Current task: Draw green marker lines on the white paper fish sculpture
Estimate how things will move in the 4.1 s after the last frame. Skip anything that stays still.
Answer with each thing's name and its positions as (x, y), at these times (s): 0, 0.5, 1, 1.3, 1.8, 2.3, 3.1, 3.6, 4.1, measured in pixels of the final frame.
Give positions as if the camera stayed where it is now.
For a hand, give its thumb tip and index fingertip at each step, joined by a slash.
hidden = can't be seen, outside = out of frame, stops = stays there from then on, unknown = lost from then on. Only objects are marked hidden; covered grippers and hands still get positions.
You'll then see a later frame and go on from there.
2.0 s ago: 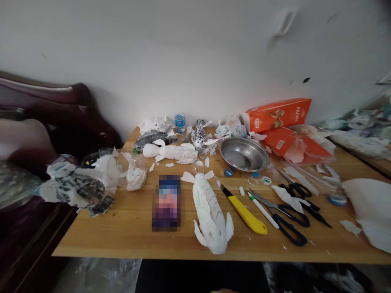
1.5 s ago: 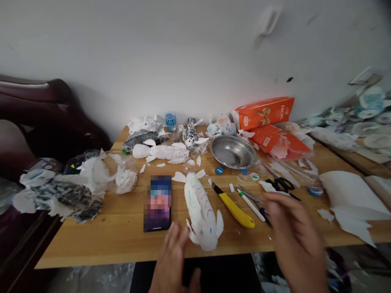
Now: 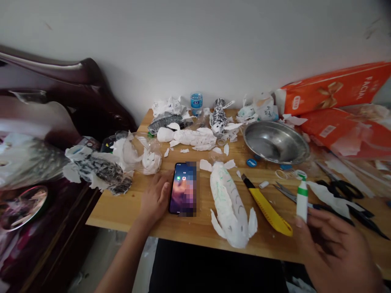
white marker with green tip: (299, 213) (308, 219) (314, 238) (319, 255) (265, 195) (267, 213) (266, 225) (268, 247) (268, 251)
left hand: (168, 183)/(174, 171) (172, 189)/(177, 175) (170, 186)/(177, 174) (148, 185)/(163, 202) (224, 240)/(220, 216) (248, 243)/(226, 205) (244, 241)/(224, 206) stops

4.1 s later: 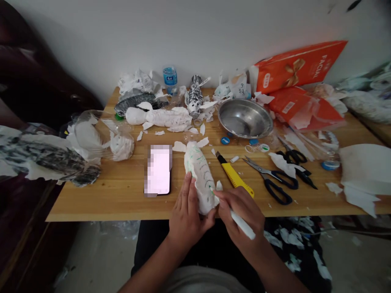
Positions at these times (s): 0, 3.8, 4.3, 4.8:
white marker with green tip: (233, 214) (253, 175) (244, 178) (235, 178)
left hand: (214, 208)/(195, 181) (139, 171)/(145, 161) (143, 178)/(151, 161) (141, 178)/(150, 158)
right hand: (222, 200)/(215, 196) (241, 174)/(236, 167) (234, 174)/(227, 166) (232, 179)/(227, 169)

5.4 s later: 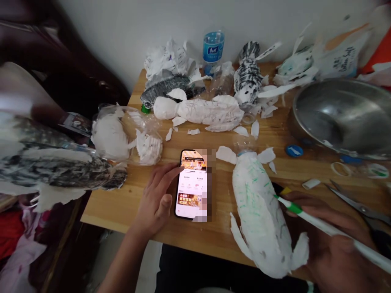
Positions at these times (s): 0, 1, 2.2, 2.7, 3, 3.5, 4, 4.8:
white marker with green tip: (336, 234) (331, 237) (332, 234) (330, 234) (351, 253) (351, 250) (348, 243) (358, 249)
left hand: (171, 199)/(184, 169) (185, 193)/(183, 165) (189, 192)/(193, 172) (169, 187)/(175, 169) (160, 196)/(171, 188) (164, 187)/(180, 178) (165, 192)/(185, 183) (169, 189)/(187, 173)
right hand: (336, 238)/(304, 213) (314, 231)/(301, 208) (315, 226)/(298, 205) (313, 226)/(295, 207) (328, 233)/(305, 224) (334, 230)/(309, 219) (335, 225)/(307, 215) (336, 234)/(314, 212)

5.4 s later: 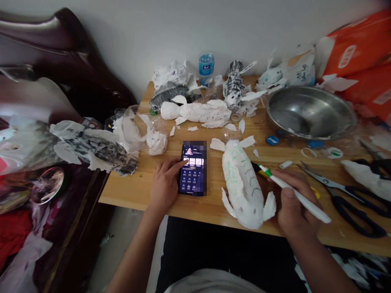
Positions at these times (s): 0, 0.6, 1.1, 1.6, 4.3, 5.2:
white marker with green tip: (293, 193) (295, 192) (295, 191) (307, 197) hidden (291, 198)
left hand: (173, 170)/(187, 161) (174, 170)/(188, 160) (172, 170)/(187, 159) (173, 170)/(186, 159) (176, 159)/(174, 147) (248, 236)/(252, 212)
right hand: (283, 186)/(272, 173) (284, 184)/(273, 173) (284, 184)/(272, 172) (296, 184)/(275, 184) unknown

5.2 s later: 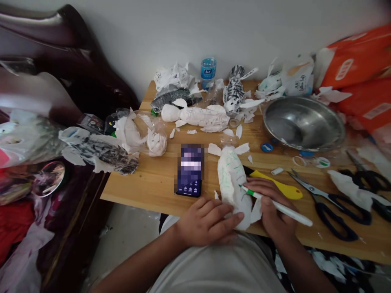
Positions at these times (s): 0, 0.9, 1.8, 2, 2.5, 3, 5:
white marker with green tip: (276, 205) (277, 197) (292, 206) (295, 204) (287, 204) (290, 201) hidden
white paper fish with green lines: (235, 186) (236, 178) (237, 177) (237, 178) (238, 178) (240, 179) (242, 179)
left hand: (237, 236)/(241, 215) (231, 220)/(245, 213) (231, 218)/(247, 211) (233, 219)/(246, 207) (235, 216)/(236, 195) (238, 218)/(229, 186) (239, 215)/(237, 188)
right hand: (262, 196)/(248, 189) (265, 190)/(255, 181) (287, 202)/(257, 184) (296, 196)/(271, 176) (271, 187)/(256, 183) (277, 188)/(275, 176) unknown

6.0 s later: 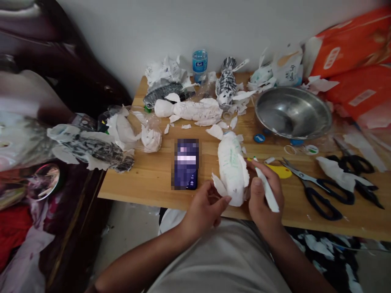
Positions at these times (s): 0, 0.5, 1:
white marker with green tip: (266, 188) (251, 189) (251, 189)
left hand: (234, 195)/(223, 192) (195, 187)/(198, 186) (176, 169)/(176, 157)
right hand: (253, 179)/(253, 162) (236, 182)/(242, 165) (237, 182)/(241, 167)

